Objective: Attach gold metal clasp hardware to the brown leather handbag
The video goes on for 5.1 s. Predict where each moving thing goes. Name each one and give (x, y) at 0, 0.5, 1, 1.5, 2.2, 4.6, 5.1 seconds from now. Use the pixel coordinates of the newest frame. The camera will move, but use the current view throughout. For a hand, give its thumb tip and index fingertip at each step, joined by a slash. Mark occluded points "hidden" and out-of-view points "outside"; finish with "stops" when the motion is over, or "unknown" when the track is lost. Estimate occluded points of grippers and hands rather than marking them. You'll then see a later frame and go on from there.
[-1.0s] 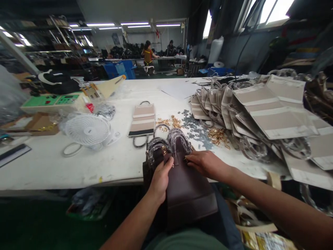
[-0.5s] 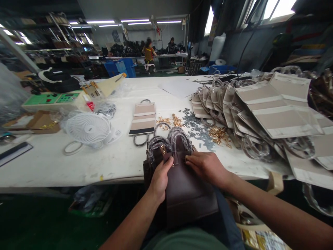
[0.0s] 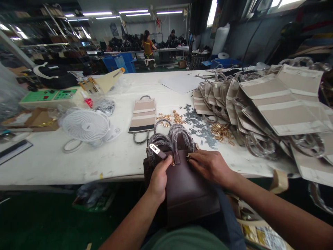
brown leather handbag panel with beige lining: (188, 185) (187, 185) (182, 188) (183, 187) (187, 187) (139, 104) (144, 113)
right hand: (191, 162)/(187, 158) (192, 161)/(186, 159) (194, 161)/(189, 157) (194, 159)/(188, 157) (190, 159)/(190, 162) (136, 60)/(140, 64) (196, 140)/(198, 134)

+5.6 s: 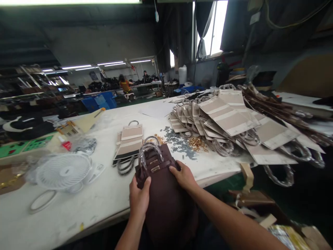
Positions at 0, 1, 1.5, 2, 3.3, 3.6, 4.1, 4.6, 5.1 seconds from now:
brown leather handbag panel with wrapped handles: (165, 198) (164, 198) (159, 204) (156, 201) (154, 204) (153, 201) (157, 200) (164, 196) (168, 188)
small gold metal clasp: hidden (174, 169) (152, 188) (147, 187) hidden hidden (143, 185) hidden hidden
left hand: (149, 177)/(142, 171) (149, 183)/(144, 185) (139, 190)/(137, 185) (137, 192)/(138, 186) (139, 187)/(142, 186) (140, 186)/(144, 184) (138, 182)/(139, 180) (152, 179)/(150, 167) (176, 168)/(177, 165)
right hand: (171, 166)/(175, 161) (174, 171)/(176, 168) (151, 188)/(155, 188) (146, 189)/(151, 190) (145, 190)/(145, 190) (145, 187)/(145, 188) (152, 182)/(153, 176) (163, 177)/(165, 173) (193, 155)/(193, 154)

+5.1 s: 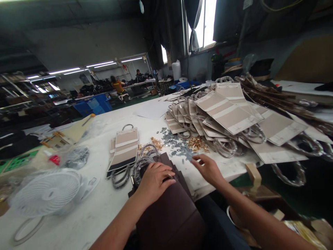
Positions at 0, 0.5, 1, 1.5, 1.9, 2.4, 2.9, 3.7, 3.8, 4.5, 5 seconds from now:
brown leather handbag panel with wrapped handles: (166, 207) (165, 212) (166, 219) (168, 222) (168, 221) (169, 220) (168, 218) (164, 223) (166, 220) (170, 222) (166, 230)
small gold metal clasp: hidden hidden hidden (204, 169) (209, 169) (211, 174) (197, 175) (168, 177) (172, 174) (175, 177) (176, 185)
left hand: (175, 181)/(175, 176) (173, 178)/(173, 180) (176, 177)/(172, 177) (175, 176)/(172, 177) (175, 175)/(171, 178) (174, 174)/(172, 176) (173, 174)/(172, 175) (166, 175)/(163, 172) (165, 180)/(160, 173) (173, 189)/(165, 176) (168, 187)/(162, 179)
right hand: (192, 161)/(192, 160) (205, 157)/(205, 153) (207, 163)/(209, 166) (203, 163)/(207, 169) (212, 167)/(208, 167) (212, 176)/(211, 176) (213, 191)/(210, 187) (165, 182)/(167, 182) (170, 177)/(171, 175) (175, 177)/(176, 176) (178, 186)/(177, 184)

